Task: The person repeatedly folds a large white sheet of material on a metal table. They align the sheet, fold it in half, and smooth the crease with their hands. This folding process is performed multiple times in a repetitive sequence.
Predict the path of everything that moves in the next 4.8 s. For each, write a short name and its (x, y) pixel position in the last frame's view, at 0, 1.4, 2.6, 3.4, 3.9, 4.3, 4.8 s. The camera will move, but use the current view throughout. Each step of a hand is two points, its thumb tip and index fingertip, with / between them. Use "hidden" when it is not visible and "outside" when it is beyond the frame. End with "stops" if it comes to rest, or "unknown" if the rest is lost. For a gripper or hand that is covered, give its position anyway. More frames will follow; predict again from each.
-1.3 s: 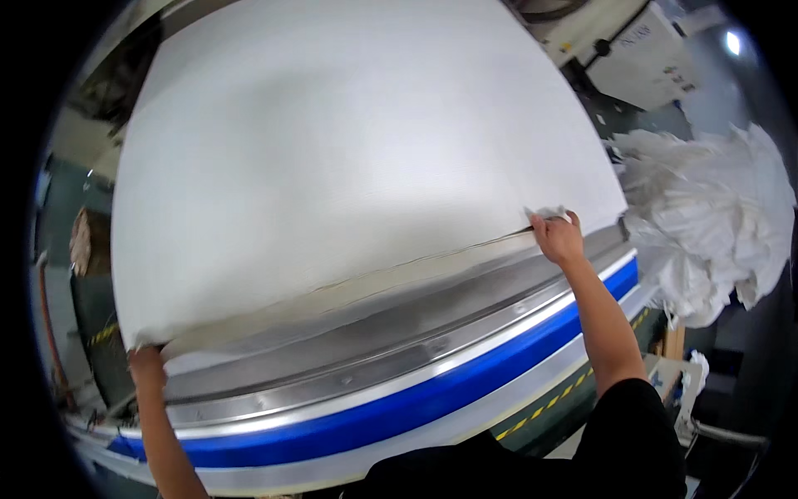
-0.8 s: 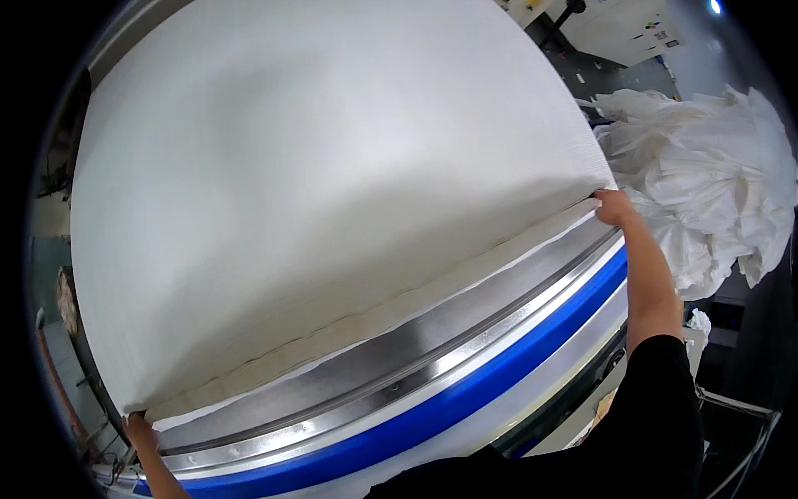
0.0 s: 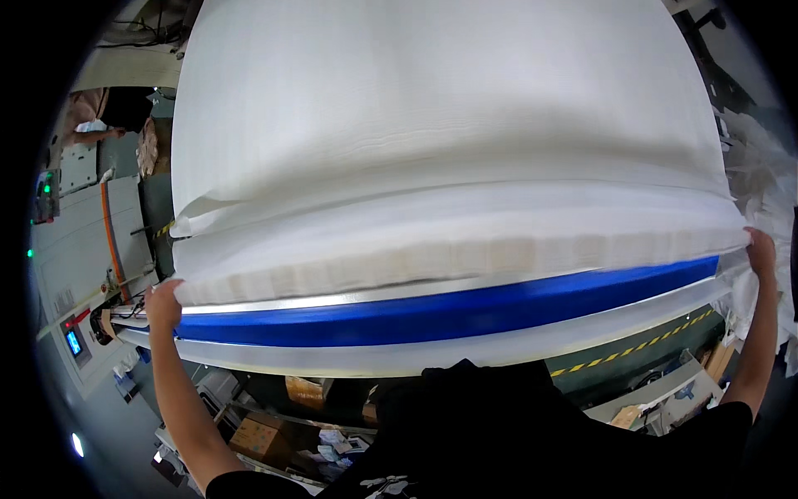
long stack of folded white tissue: (461, 256) (435, 305) (435, 305) (435, 305) hidden hidden hidden
long stack of folded white tissue: hidden (449, 149) (449, 149) (369, 173) (427, 190) (482, 196) (475, 215)
left hand: (171, 297)/(180, 284) (231, 300)/(229, 294) (253, 242)/(242, 233) (210, 233)/(199, 223) (208, 250)/(206, 224) (195, 237)/(201, 230) (189, 252)/(192, 245)
right hand: (750, 240)/(747, 229) (672, 295)/(673, 284) (206, 199)/(211, 194) (203, 200)/(208, 195) (543, 152)/(554, 165) (683, 158)/(684, 171) (709, 188)/(704, 180)

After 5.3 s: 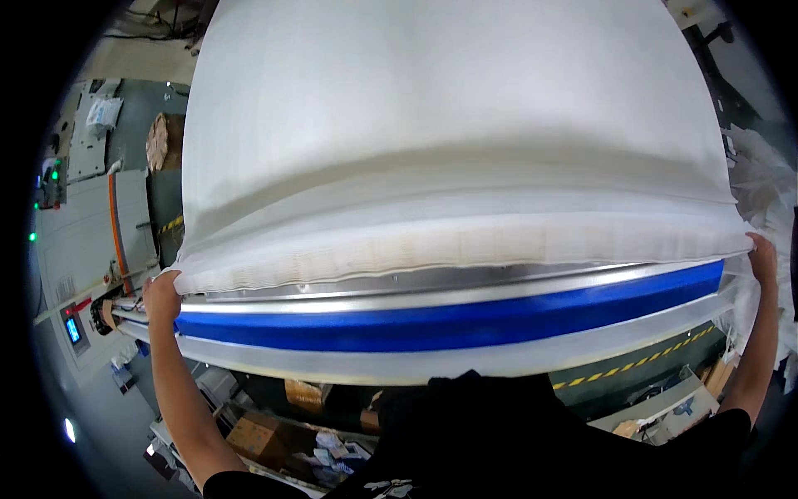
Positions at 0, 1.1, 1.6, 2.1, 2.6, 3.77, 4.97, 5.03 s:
long stack of folded white tissue: (461, 243) (466, 327) (492, 314) (384, 319) (384, 319) (384, 319) hidden hidden
long stack of folded white tissue: hidden (470, 167) (470, 167) (470, 167) (470, 167) (321, 189) (356, 193) (384, 193)
left hand: (172, 287)/(178, 276) (224, 316)/(221, 306) (253, 289)/(251, 282) (264, 277)/(252, 266) (261, 248)/(248, 238) (221, 229)/(205, 213) (217, 249)/(211, 235) (215, 250)/(209, 234)
right hand: (752, 247)/(749, 235) (711, 317)/(712, 308) (680, 293)/(683, 280) (655, 280)/(658, 280) (405, 213)/(413, 208) (215, 191)/(221, 186) (298, 199)/(314, 191) (350, 185)/(369, 180)

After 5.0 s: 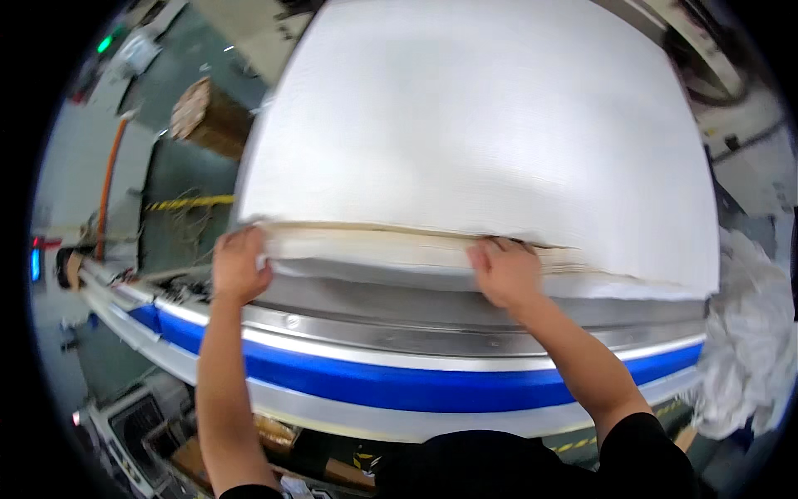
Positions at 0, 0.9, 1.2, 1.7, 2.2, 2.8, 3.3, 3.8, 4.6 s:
long stack of folded white tissue: (455, 256) (596, 278) (592, 268) (575, 287) (558, 388) (542, 395) hidden hidden hidden
left hand: (264, 260)/(263, 239) (232, 240)/(235, 240) (240, 239)/(242, 237) (197, 267)/(207, 254) (235, 376)/(237, 373) (216, 350)/(213, 345) (278, 351)/(272, 340) (504, 385)/(507, 370) (559, 402)/(561, 381)
right hand: (481, 247)/(489, 246) (696, 294)/(693, 294) (699, 299)/(697, 293) (726, 311)/(724, 306) (697, 372)/(695, 370) (683, 382)/(684, 379) (661, 376)/(661, 368) (598, 367)/(596, 364) (559, 370)/(555, 373)

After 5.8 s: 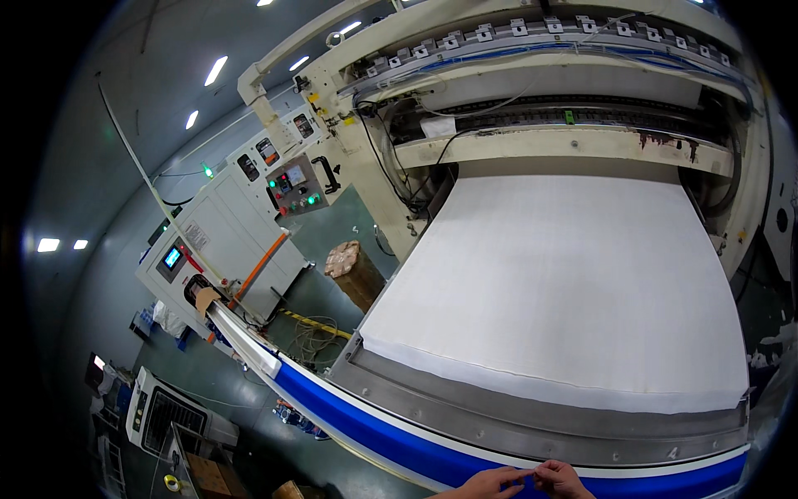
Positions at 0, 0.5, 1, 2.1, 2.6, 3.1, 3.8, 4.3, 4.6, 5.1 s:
left hand: (523, 488)/(534, 471) (522, 490)/(534, 473) (523, 492)/(536, 473) (527, 493)/(540, 466) (525, 495)/(539, 467) (527, 494)/(538, 467) (525, 496)/(540, 465) (448, 427)/(451, 412) (396, 380)/(392, 369) (399, 382)/(395, 369)
right hand: (538, 469)/(535, 470) (539, 468)/(537, 464) (541, 469)/(540, 465) (543, 465)/(543, 464) (541, 464)/(541, 464) (543, 465)/(541, 463) (547, 464)/(548, 464) (514, 443)/(514, 447) (458, 393)/(463, 394) (392, 335)/(397, 336)

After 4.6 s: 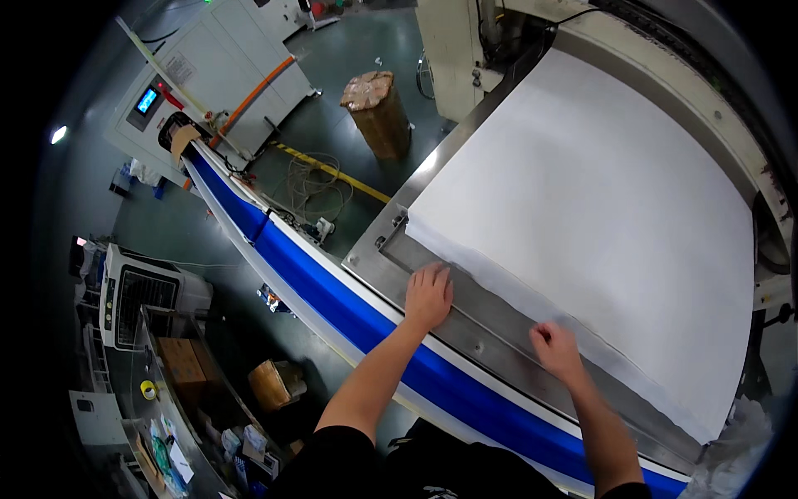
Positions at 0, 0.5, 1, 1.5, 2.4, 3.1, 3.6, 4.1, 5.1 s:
long stack of folded white tissue: (536, 302) (536, 302) (536, 302) (497, 271) (496, 279) (532, 302) (593, 354) (619, 386) (568, 437)
left hand: (449, 285)/(449, 270) (451, 287)/(450, 269) (445, 276)/(444, 256) (429, 236)/(432, 214) (425, 239)/(428, 223) (410, 245)/(419, 231) (402, 228)/(406, 226) (381, 218)/(379, 220) (323, 291)/(328, 292)
right hand: (535, 333)/(536, 332) (457, 219)/(463, 221) (459, 214)/(464, 218) (459, 213)/(463, 216) (456, 224)/(461, 221) (520, 292)/(525, 293) (682, 403)/(674, 415) (699, 443)/(697, 442) (685, 498)/(685, 495)

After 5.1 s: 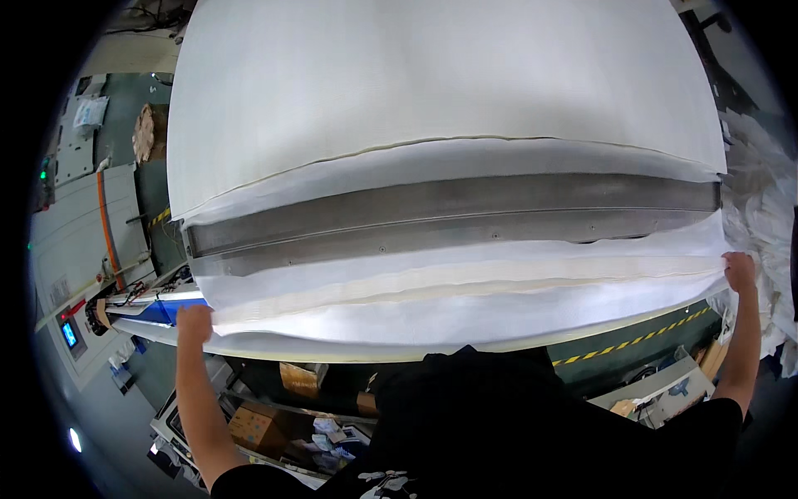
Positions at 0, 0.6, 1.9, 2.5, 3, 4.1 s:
long stack of folded white tissue: (468, 284) (420, 309) (411, 307) stops
left hand: (201, 322)/(208, 315) (208, 317)/(207, 318) (224, 315)/(227, 302) (220, 317)/(224, 310) (222, 315)/(225, 303) (220, 328)/(223, 322)
right hand: (730, 265)/(727, 259) (709, 287)/(708, 284) (718, 288)/(715, 281) stops

